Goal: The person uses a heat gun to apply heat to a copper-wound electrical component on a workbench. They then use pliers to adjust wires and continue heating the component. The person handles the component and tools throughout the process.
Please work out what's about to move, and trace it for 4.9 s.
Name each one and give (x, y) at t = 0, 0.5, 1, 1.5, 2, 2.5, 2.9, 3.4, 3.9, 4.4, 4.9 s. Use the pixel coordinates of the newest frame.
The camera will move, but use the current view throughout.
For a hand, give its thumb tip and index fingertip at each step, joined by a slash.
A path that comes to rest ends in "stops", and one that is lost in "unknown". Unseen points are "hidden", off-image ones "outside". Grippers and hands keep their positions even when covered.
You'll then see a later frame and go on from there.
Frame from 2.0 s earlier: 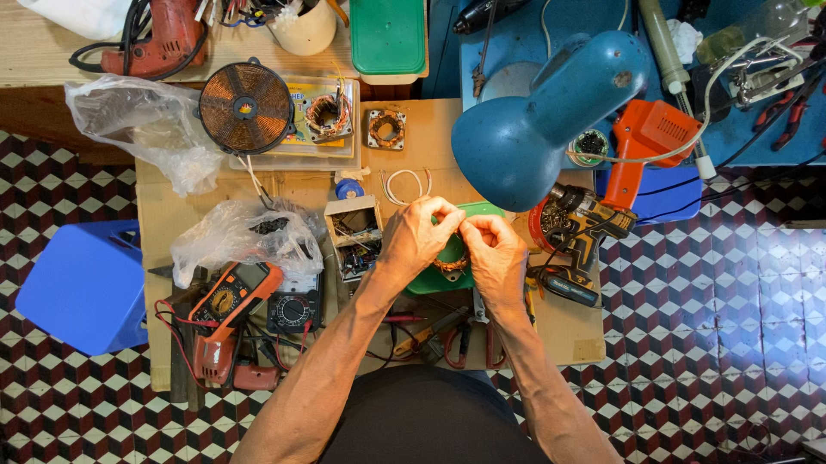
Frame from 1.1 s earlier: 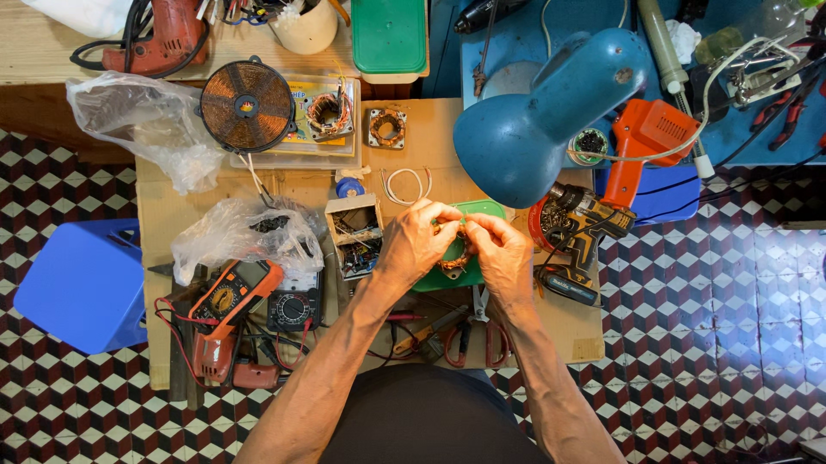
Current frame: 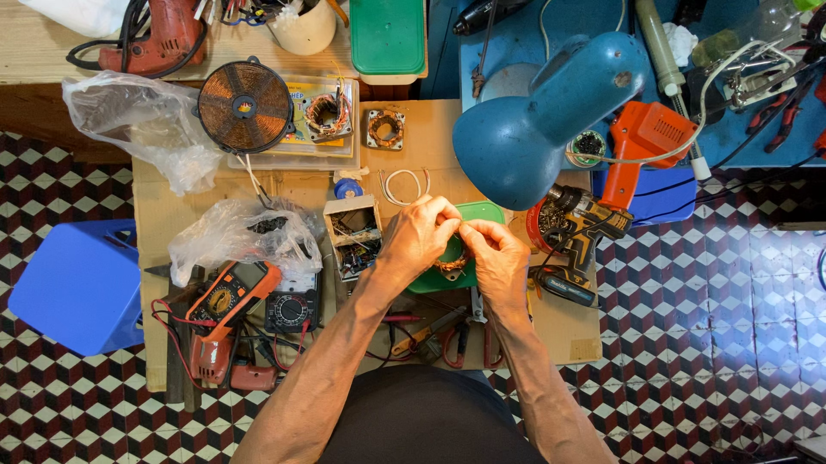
right hand: (465, 230)/(462, 226) (464, 227)/(463, 226) (464, 228)/(464, 228) (480, 221)/(480, 212) (470, 225)/(468, 214) (475, 221)/(471, 213) (473, 217)/(470, 219) (472, 222)/(469, 220) (470, 226)/(472, 226) (468, 223)/(475, 217) (470, 218)/(470, 222)

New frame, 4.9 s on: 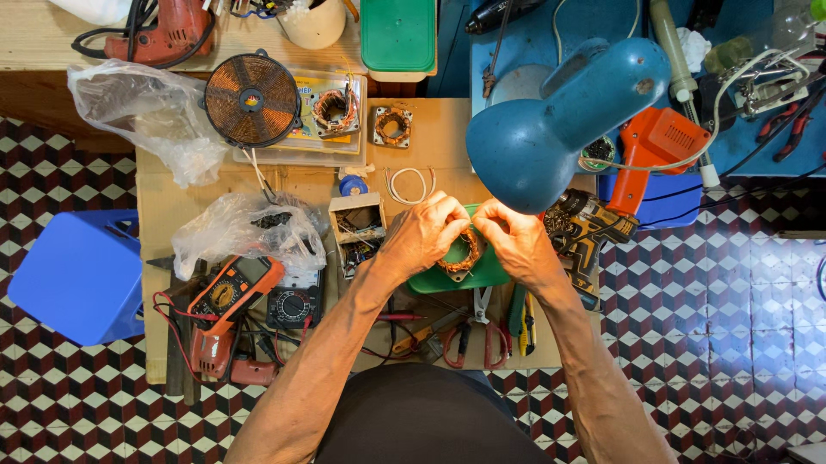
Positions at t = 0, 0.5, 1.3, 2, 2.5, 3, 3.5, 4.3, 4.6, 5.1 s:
right hand: (478, 220)/(477, 224) (480, 225)/(476, 228) (482, 226)/(478, 229) (480, 228)/(472, 225) (482, 234)/(481, 219) (481, 228)/(482, 225) (484, 239)/(488, 220) (485, 217)/(487, 229) (479, 235)/(483, 222) (478, 229)/(479, 222)

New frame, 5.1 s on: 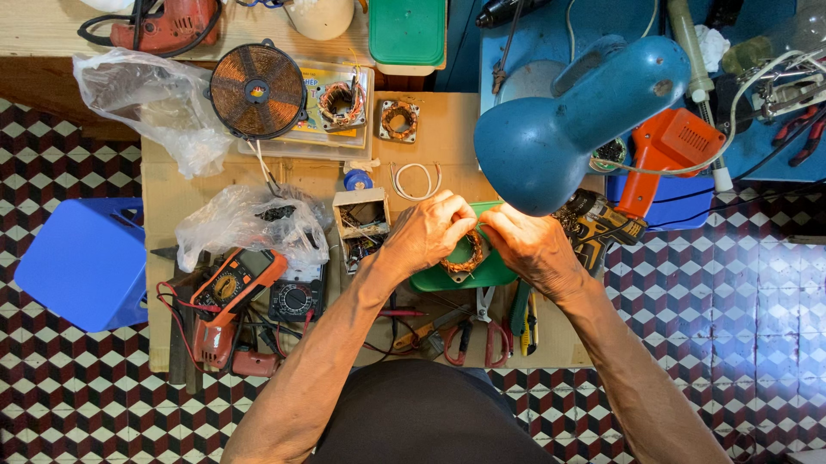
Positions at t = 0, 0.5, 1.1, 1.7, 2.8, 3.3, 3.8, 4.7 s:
copper-wound motor stator: (462, 253) (461, 252) (466, 250) (501, 279) (522, 263) stops
left hand: (471, 222)/(466, 219) (470, 222)/(464, 218) (467, 221)/(469, 221) (510, 306)/(507, 309) (551, 283)/(547, 283) unknown
right hand: (483, 227)/(485, 220) (486, 223)/(486, 226) (578, 304)/(556, 314) (648, 187)/(627, 195) (677, 179)/(650, 195) (817, 150)/outside (818, 188)/outside outside

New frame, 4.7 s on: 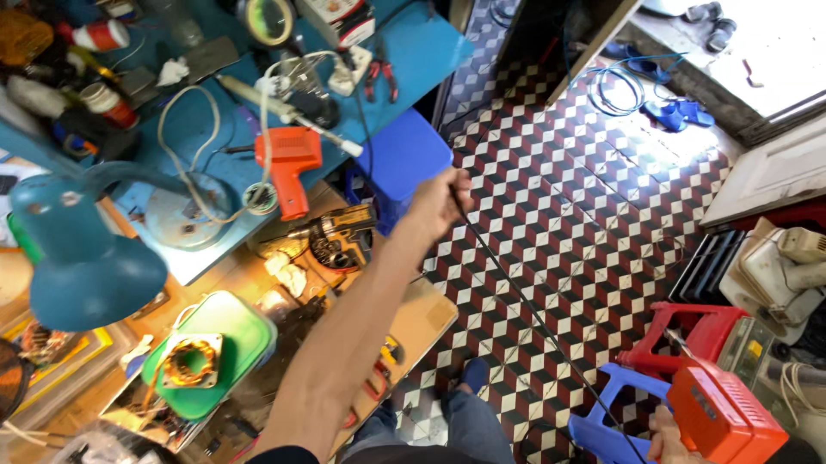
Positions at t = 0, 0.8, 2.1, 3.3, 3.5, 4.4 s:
red-orange soldering gun with black cord: (720, 415) (662, 180) (496, 78) outside outside (429, 305)
left hand: (457, 171)/(465, 177) (575, 163)/(579, 172) (335, 48)/(323, 59) (329, 86)/(326, 86) (341, 67)/(326, 58) (404, 373)/(432, 354)
right hand: (648, 403)/(657, 395) (611, 203)/(603, 210) (504, 116)/(492, 112) (486, 41)/(479, 47) (491, 45)/(484, 46) (417, 306)/(399, 296)

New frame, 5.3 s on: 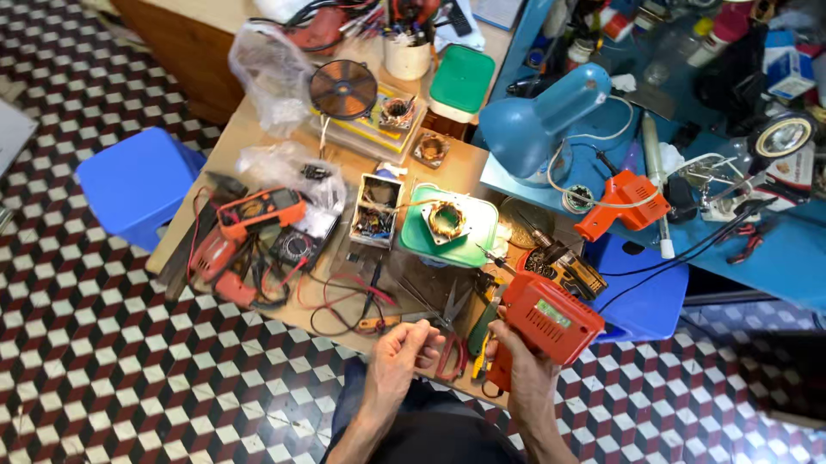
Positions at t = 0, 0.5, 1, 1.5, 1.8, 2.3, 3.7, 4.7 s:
red-orange soldering gun with black cord: (547, 321) (512, 327) (491, 306) (492, 319) (494, 325) (492, 330) (485, 379) (507, 331)
left hand: (421, 327)/(436, 339) (455, 233)/(471, 234) (471, 202)/(490, 213) (479, 216)/(489, 228) (481, 218)/(490, 230) (478, 219)/(490, 230) (478, 249)/(484, 263) (478, 237)/(494, 244)
right hand: (499, 326)/(504, 313) (475, 326)/(483, 310) (479, 293)/(498, 274) (478, 303)/(499, 284) (472, 305)/(498, 285) (473, 308)/(499, 291) (470, 359)/(473, 341) (501, 324)/(479, 319)

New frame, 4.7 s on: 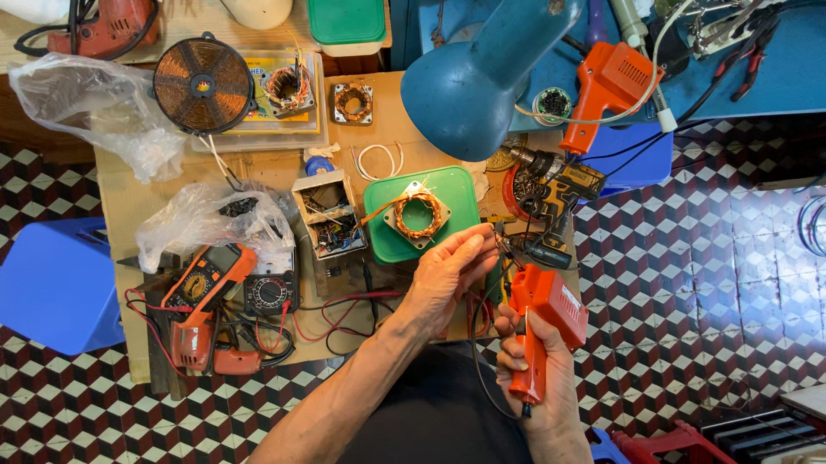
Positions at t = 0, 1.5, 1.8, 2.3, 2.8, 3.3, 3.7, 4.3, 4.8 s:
red-orange soldering gun with black cord: (545, 317) (544, 311) (531, 311) (526, 313) (520, 316) (512, 317) stops
left hand: (473, 238)/(489, 228) (472, 220)/(483, 209) (482, 220)/(492, 208) (476, 223)/(477, 209) (498, 218)/(512, 230) (505, 229)/(510, 242) (505, 229)/(510, 242) (509, 260)/(502, 239) (508, 262)/(494, 237)
right hand: (537, 317)/(508, 311) (530, 323)/(538, 320) (521, 309)/(538, 292) (524, 300)/(544, 273) (530, 296)/(544, 275) (561, 298)/(542, 277) (565, 303)/(543, 277) stops

